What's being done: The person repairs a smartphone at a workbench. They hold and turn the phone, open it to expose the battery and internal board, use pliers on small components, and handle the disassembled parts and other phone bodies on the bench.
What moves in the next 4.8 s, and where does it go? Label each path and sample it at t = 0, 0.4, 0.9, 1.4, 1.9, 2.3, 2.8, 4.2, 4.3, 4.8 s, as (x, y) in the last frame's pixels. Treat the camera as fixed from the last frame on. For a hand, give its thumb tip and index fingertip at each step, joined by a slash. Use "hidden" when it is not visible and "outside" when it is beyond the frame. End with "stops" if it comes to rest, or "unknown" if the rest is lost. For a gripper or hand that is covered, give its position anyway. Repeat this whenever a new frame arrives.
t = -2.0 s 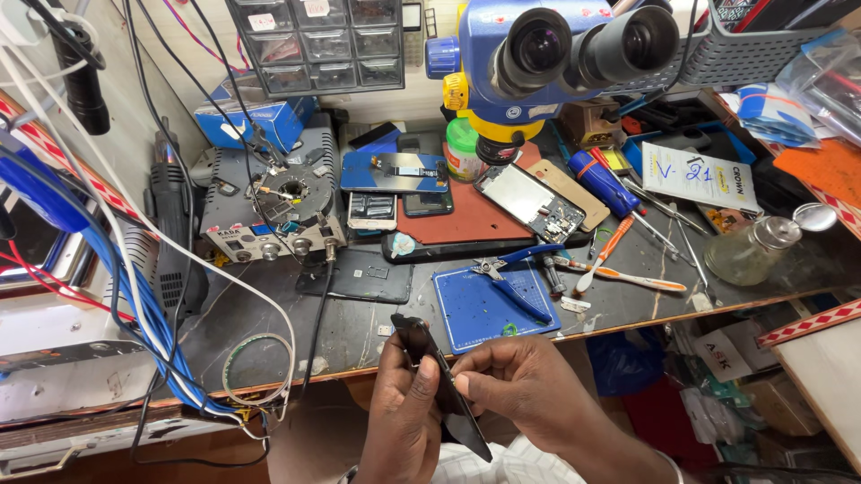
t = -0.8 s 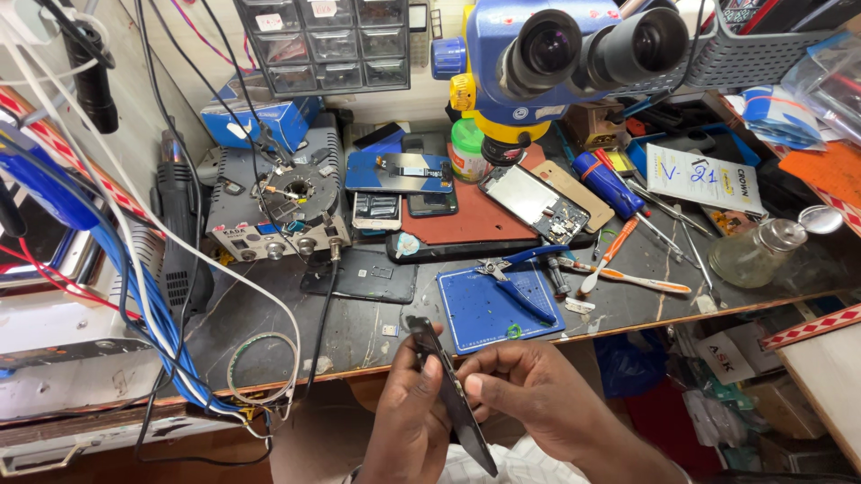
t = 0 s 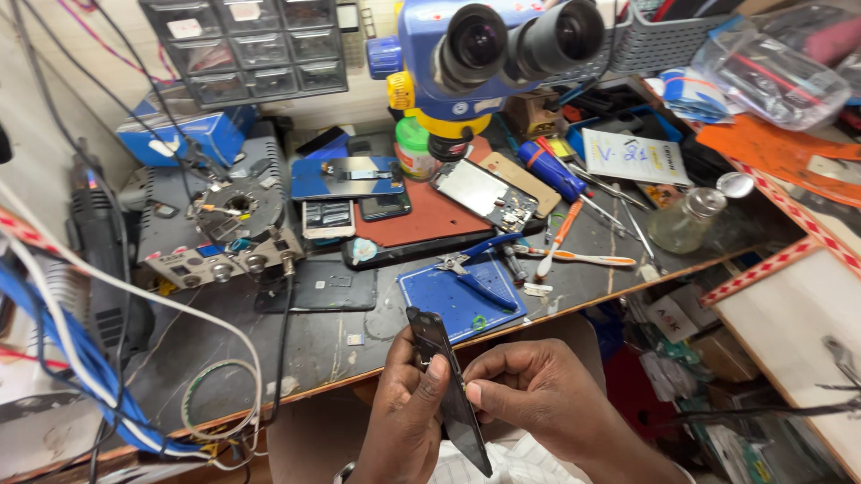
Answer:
black smartphone with exposed battery: (449, 390) (451, 365) (453, 348) (450, 335) (440, 332) (431, 338) (425, 341) (441, 331) stops
left hand: (436, 359)/(436, 323) (445, 341)/(449, 308) (455, 325)/(458, 299) (453, 312)/(459, 288) (442, 311)/(444, 285) (429, 314)/(430, 290) (420, 316)/(413, 292) (435, 305)/(422, 286) stops
right hand: (476, 388)/(464, 387) (474, 367)/(465, 367) (477, 354)/(467, 354) (474, 344)/(468, 343) (464, 333)/(457, 338) (457, 336)/(446, 339) (449, 333)/(441, 339) (460, 320)/(457, 332) stops

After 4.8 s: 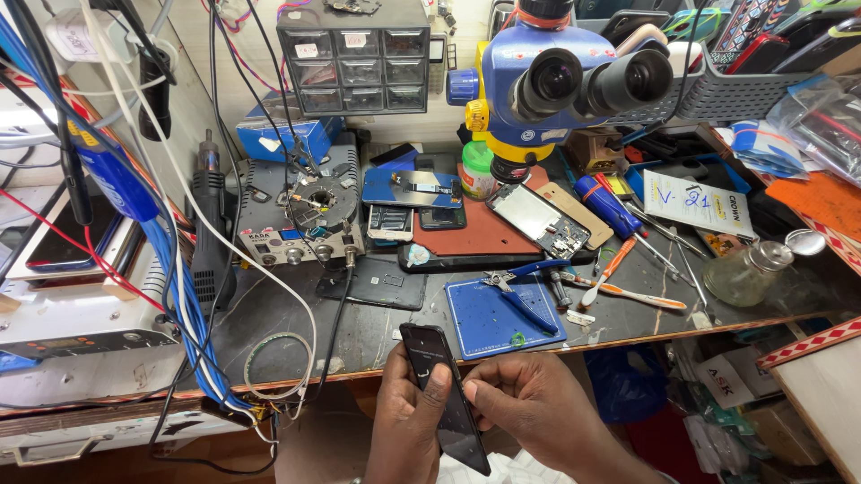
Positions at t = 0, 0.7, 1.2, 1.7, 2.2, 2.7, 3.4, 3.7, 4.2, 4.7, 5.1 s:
black smartphone with exposed battery: (444, 397) (441, 396) (440, 394) (437, 393) (435, 390) (427, 377) (418, 370) (402, 340) (407, 285) (413, 277) (417, 271)
left hand: (441, 367)/(433, 338) (436, 361)/(429, 335) (435, 360)/(430, 336) (431, 359)/(424, 334) (417, 360)/(426, 329) (415, 361)/(412, 329) (416, 371)/(437, 346) (398, 337)/(410, 303) (405, 277)/(406, 253) (409, 261)/(411, 240) (411, 252)/(416, 233)
right hand: (469, 390)/(461, 402) (466, 384)/(457, 397) (465, 380)/(452, 389) (460, 380)/(450, 393) (458, 397)/(449, 392) (440, 406)/(449, 381) (499, 345)/(510, 330) (523, 306)/(527, 297) (513, 293)/(515, 284) (487, 263)/(490, 254) (472, 254)/(475, 251)

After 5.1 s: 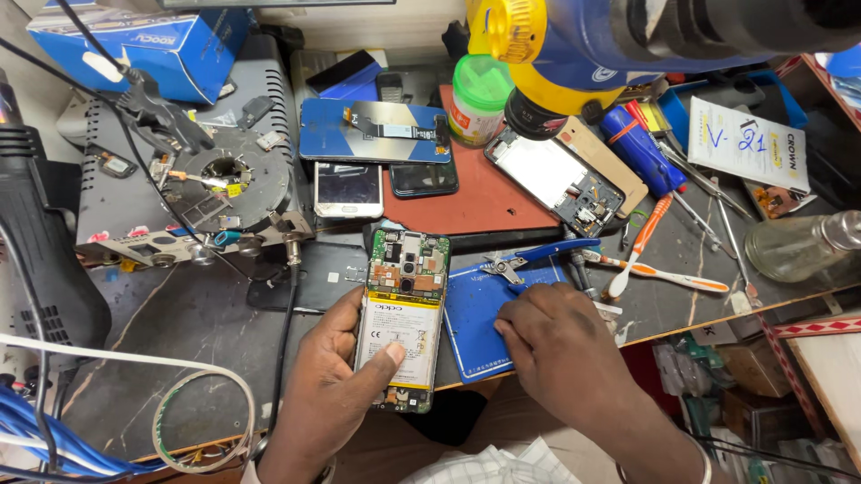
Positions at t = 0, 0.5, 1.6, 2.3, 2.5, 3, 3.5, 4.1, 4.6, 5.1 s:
black smartphone with exposed battery: (401, 320) (401, 319) (405, 319) (455, 260) (461, 257) (457, 268) stops
blue-handled cutting pliers: (527, 272) (528, 276) (578, 251) (701, 254) (697, 242) (692, 241) (678, 246) (679, 258) (645, 340) (614, 386)
black phone frame with silver plate: (554, 180) (554, 180) (557, 191) (568, 195) stops
left hand: (400, 349)/(401, 295) (396, 367)/(400, 309) (460, 409)/(438, 327) (582, 316)/(557, 234) (604, 316)/(572, 222) (659, 272)/(661, 251) (666, 287)/(670, 283) (712, 391)/(704, 386) outside outside
right hand: (502, 328)/(506, 320) (549, 320)/(540, 315) (696, 341)/(689, 322) outside outside outside/(851, 262) outside/(829, 248) outside outside outside

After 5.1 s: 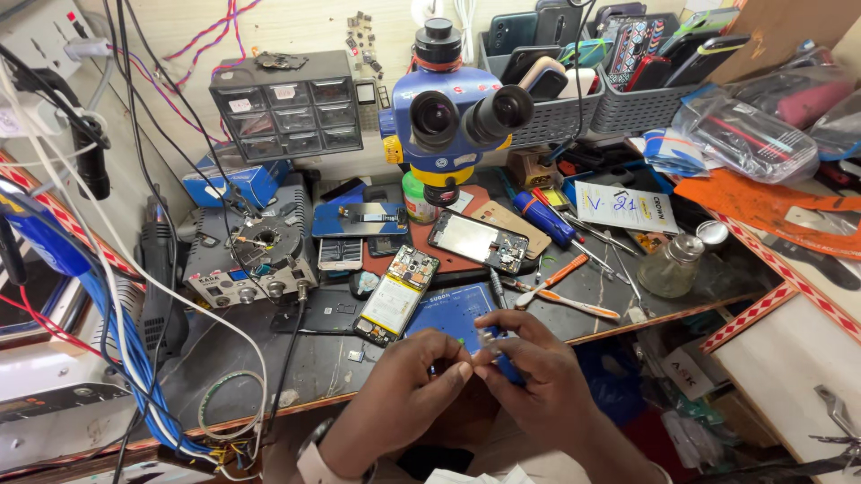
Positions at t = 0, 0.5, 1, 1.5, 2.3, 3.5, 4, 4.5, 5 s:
blue-handled cutting pliers: (495, 355) (517, 374) (498, 368) (461, 386) (453, 388) (451, 380) (444, 382) (437, 384) (446, 402)
tiny phone component: hidden (477, 386) (465, 373) (427, 353) (425, 356) (422, 353) (416, 353) (411, 358) (408, 354)
left hand: (468, 369)/(462, 365) (470, 387)/(472, 383) (460, 373)/(456, 377) (418, 360)/(413, 357) (416, 357)/(417, 362) (414, 354)/(413, 353) (409, 357)/(411, 357) (402, 363)/(405, 358) (398, 358)/(396, 357)
right hand: (480, 371)/(481, 358) (483, 390)/(486, 376) (471, 381)/(472, 363) (449, 418)/(462, 384) (442, 412)/(457, 392) (448, 397)/(462, 383) (435, 399)/(451, 381) (428, 395)/(450, 388) (430, 430)/(438, 400)

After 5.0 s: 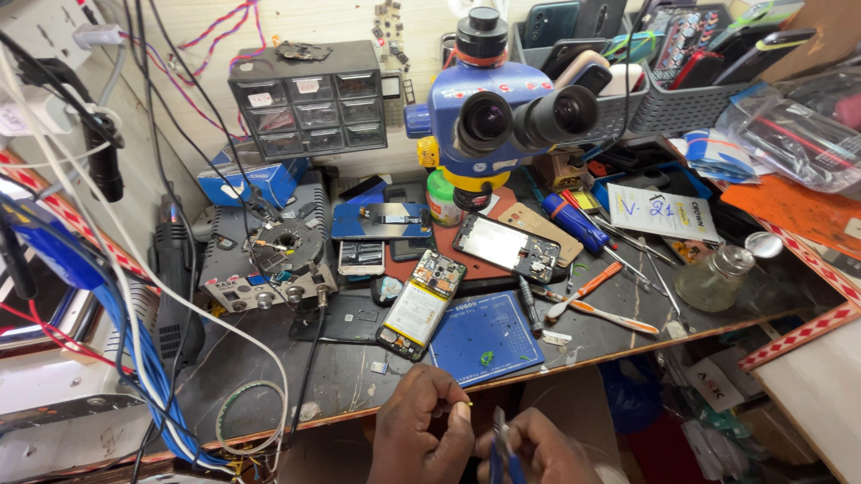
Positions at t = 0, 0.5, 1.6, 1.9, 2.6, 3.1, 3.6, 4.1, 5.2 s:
blue-handled cutting pliers: (502, 448) (526, 463) (491, 428) (491, 430) (486, 433) (483, 434) (484, 428) (482, 421) (485, 407)
tiny phone component: (470, 403) (461, 400) (467, 405) (468, 407) (465, 411) (462, 410) (461, 399) (461, 392) (464, 385)
left hand: (458, 408)/(456, 406) (452, 403)/(450, 405) (456, 406)/(459, 402) (457, 409)/(457, 404) (457, 410)/(457, 405) (454, 410)/(453, 406) (454, 404)/(450, 398) (453, 392)/(450, 392) (457, 389)/(457, 395)
right hand: (487, 481)/(492, 444) (488, 476)/(509, 431) (480, 447)/(490, 395) (480, 442)/(489, 401) (472, 438)/(488, 400) (469, 438)/(486, 408) (467, 438)/(478, 420) (478, 431)/(491, 414) (479, 437)/(460, 396)

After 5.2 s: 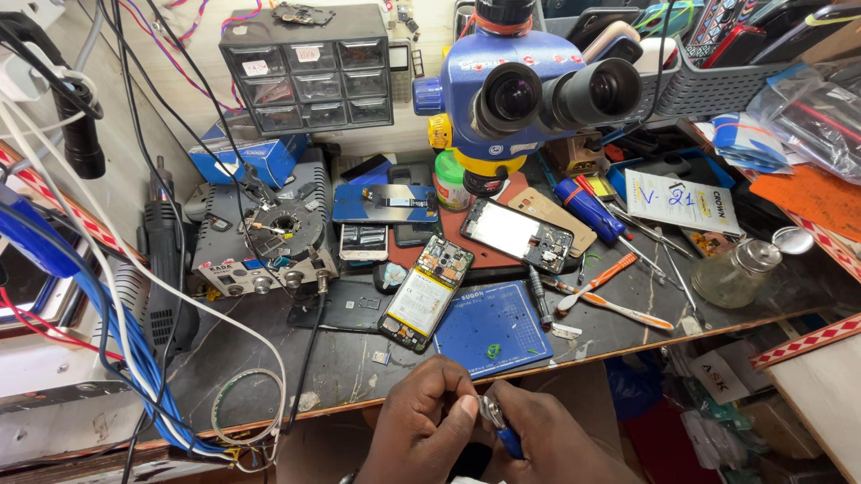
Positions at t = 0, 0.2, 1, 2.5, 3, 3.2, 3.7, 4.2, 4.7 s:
blue-handled cutting pliers: (500, 423) (506, 436) (499, 420) (500, 418) (493, 415) (492, 415) (492, 420) (491, 425) (485, 436)
tiny phone component: (478, 398) (477, 398) (473, 396) (477, 397) (468, 392) (467, 392) (468, 396) (465, 403) (460, 404)
left hand: (469, 402)/(470, 408) (452, 374)/(456, 380) (460, 398)/(466, 398) (463, 400)/(469, 400) (456, 396)/(461, 399) (455, 395)/(460, 399) (456, 400)/(462, 399) (453, 404)/(462, 404) (445, 405)/(452, 408)
right hand: (494, 457)/(473, 410) (506, 459)/(504, 445) (490, 434)/(499, 376) (492, 435)/(518, 374) (477, 425)/(509, 372) (479, 428)/(510, 371) (481, 427)/(503, 378) (486, 431)/(500, 393) (470, 448)/(469, 432)

